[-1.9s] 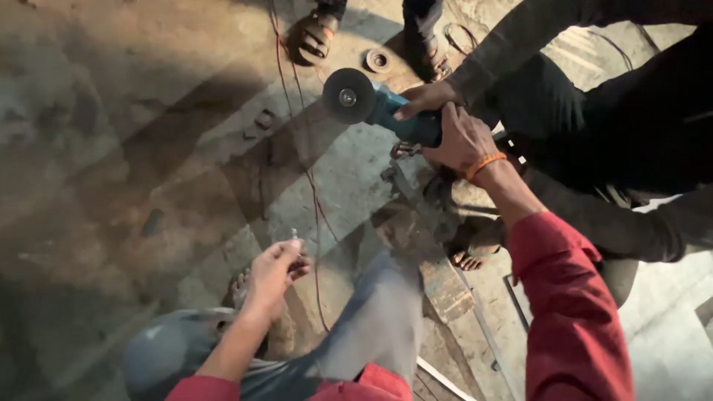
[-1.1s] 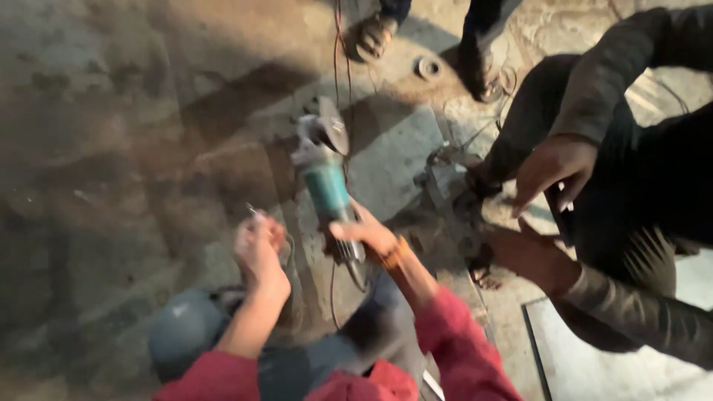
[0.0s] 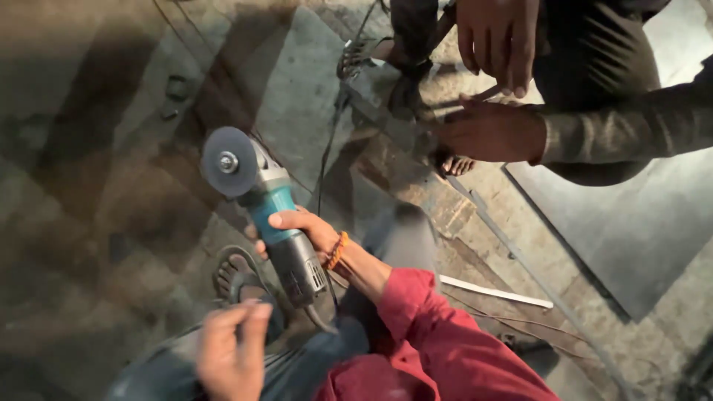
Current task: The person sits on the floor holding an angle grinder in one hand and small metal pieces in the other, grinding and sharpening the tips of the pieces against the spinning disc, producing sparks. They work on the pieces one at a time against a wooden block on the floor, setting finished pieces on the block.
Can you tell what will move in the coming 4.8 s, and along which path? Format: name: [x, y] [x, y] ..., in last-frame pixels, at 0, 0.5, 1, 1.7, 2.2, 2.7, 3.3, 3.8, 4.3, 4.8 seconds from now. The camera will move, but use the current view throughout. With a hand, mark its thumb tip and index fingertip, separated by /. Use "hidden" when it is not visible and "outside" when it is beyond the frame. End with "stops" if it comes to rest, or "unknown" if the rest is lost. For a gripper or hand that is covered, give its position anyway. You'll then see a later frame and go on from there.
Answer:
teal angle grinder: [271, 212] [302, 152] [300, 146] [451, 239] [361, 216] [348, 214] [347, 216] stops
small steel drill bit: hidden hidden hidden [276, 176] [277, 173] [276, 166] [287, 166] [286, 167] [287, 170] [287, 174]
left hand: [261, 311]/[246, 310] [275, 216]/[264, 206] [265, 191]/[260, 178] [274, 180]/[274, 176] [268, 175]/[268, 170] [269, 169]/[269, 164] [281, 175]/[279, 168] [282, 176]/[281, 168] [283, 179]/[281, 170] [283, 182]/[282, 174]
right hand: [276, 222]/[251, 211] [297, 139]/[280, 152] [290, 135]/[279, 148] [436, 241]/[442, 234] [359, 221]/[352, 216] [346, 215]/[335, 214] [344, 219]/[335, 214] stops

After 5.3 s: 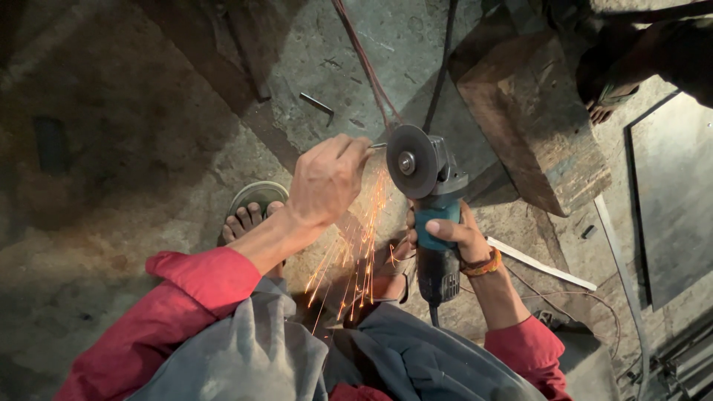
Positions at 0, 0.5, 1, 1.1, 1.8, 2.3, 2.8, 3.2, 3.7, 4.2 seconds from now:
teal angle grinder: [436, 216] [435, 216] [437, 219] [438, 222] [518, 288] [552, 320] [552, 316] [559, 315] [557, 312] [564, 311]
small steel drill bit: [375, 146] [376, 149] [379, 150] [382, 149] [449, 136] [557, 192] [579, 196] [578, 200] [573, 200] [581, 200]
left hand: [367, 157]/[366, 146] [367, 157]/[367, 146] [375, 159]/[371, 151] [376, 160]/[373, 152] [440, 134]/[428, 131] [553, 189]/[545, 186] [570, 191]/[574, 191] [573, 194]/[580, 189] [564, 196]/[571, 189] [572, 196]/[577, 192]
right hand: [434, 227]/[415, 200] [432, 227]/[415, 202] [435, 229]/[418, 205] [436, 231]/[418, 210] [522, 295]/[497, 270] [560, 326]/[536, 301] [562, 327]/[537, 300] [568, 323]/[543, 297] [568, 318]/[545, 291] [574, 318]/[548, 292]

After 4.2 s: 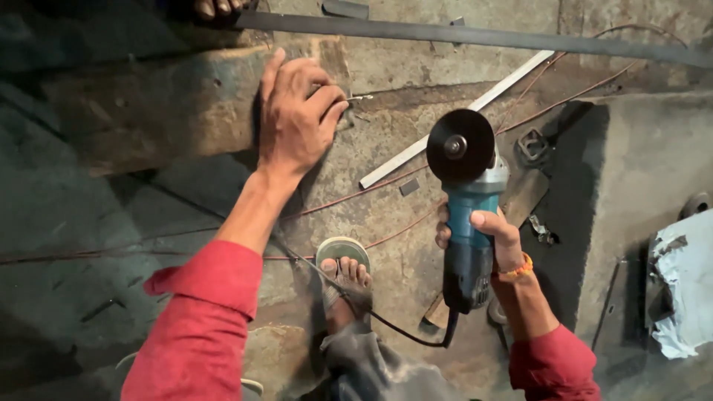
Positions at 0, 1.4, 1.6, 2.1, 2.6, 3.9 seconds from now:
teal angle grinder: [470, 209] [438, 180] [438, 180] [431, 183] [469, 200] [477, 226]
small steel drill bit: [356, 98] [357, 108] [356, 110] [356, 114] [222, 42] hidden
worn wooden block: [203, 106] [203, 106] [203, 106] [203, 106] [203, 106] [159, 174]
left hand: [344, 107]/[339, 101] [348, 115]/[345, 112] [345, 115]/[343, 109] [346, 117]/[344, 110] [203, 61]/[215, 44] [192, 216]/[177, 137]
right hand: [477, 217]/[448, 195] [442, 183]/[414, 164] [442, 184]/[414, 165] [437, 186]/[410, 169] [476, 200]/[447, 178] [489, 234]/[460, 211]

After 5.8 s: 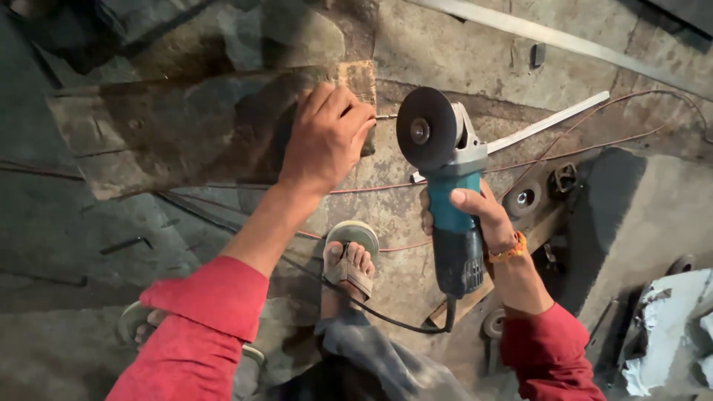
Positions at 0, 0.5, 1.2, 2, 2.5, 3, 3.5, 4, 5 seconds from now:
teal angle grinder: [452, 193] [450, 186] [451, 185] [456, 182] stops
right hand: [456, 195]/[429, 178] [453, 187]/[428, 173] [452, 185]/[428, 168] [454, 185]/[432, 172] [450, 182]/[439, 164] [463, 183]/[457, 166] [460, 182]/[454, 164] [451, 180]/[441, 162] [454, 181]/[449, 161]

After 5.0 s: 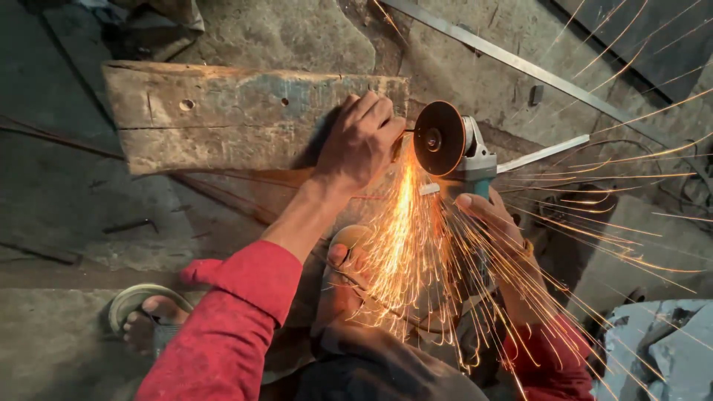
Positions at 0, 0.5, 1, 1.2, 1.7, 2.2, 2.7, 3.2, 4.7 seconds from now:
teal angle grinder: [467, 195] [466, 193] [469, 192] [470, 191] [469, 189] [470, 193] [470, 194] [480, 201] [468, 190]
right hand: [465, 195]/[455, 176] [475, 202]/[458, 178] [467, 192]/[455, 175] [471, 194]/[458, 178] [468, 209]/[460, 186] [467, 194]/[457, 185] [468, 197]/[451, 183] [487, 205]/[458, 184] [464, 193]/[448, 178]

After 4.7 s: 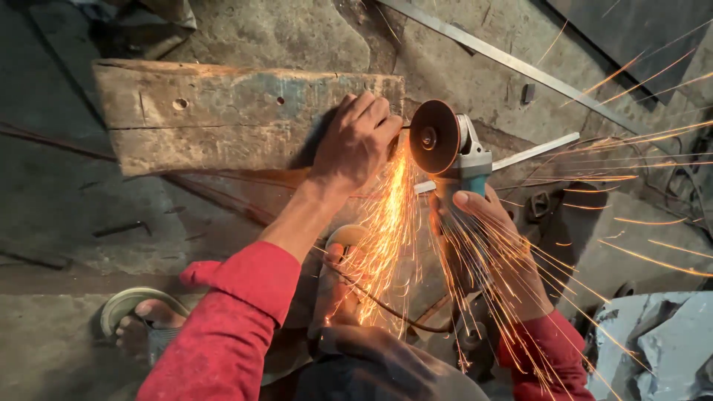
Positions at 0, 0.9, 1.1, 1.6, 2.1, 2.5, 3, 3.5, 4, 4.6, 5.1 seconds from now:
teal angle grinder: [462, 192] [467, 185] [467, 187] [466, 185] [463, 186] [463, 190] [476, 202] [498, 226] [494, 225] [487, 228] [485, 235]
small steel drill bit: [404, 127] [407, 125] [406, 126] [406, 125] [404, 125] [405, 124] [407, 123] [374, 96] [249, 91] [218, 83] [218, 83]
dark L-shaped hex key: [119, 228] [119, 228] [119, 228] [119, 228] [119, 228] [119, 228] [119, 228] [119, 228] [119, 228] [119, 228] [222, 242]
left hand: [388, 129]/[391, 129] [391, 130]/[393, 129] [389, 127]/[393, 127] [388, 128]/[393, 126] [386, 129]/[392, 127] [389, 129]/[391, 129] [393, 129]/[393, 128] [362, 108]/[365, 109] [240, 94]/[234, 87] [82, 217]/[66, 202] [207, 251]/[203, 240]
right hand: [459, 194]/[443, 179] [460, 187]/[447, 179] [465, 191]/[458, 175] [460, 186]/[444, 173] [466, 189]/[446, 176] [469, 192]/[454, 181] [485, 202]/[458, 185] [509, 228]/[479, 206] [504, 227]/[475, 203] [501, 233]/[475, 214] [500, 235]/[469, 215]

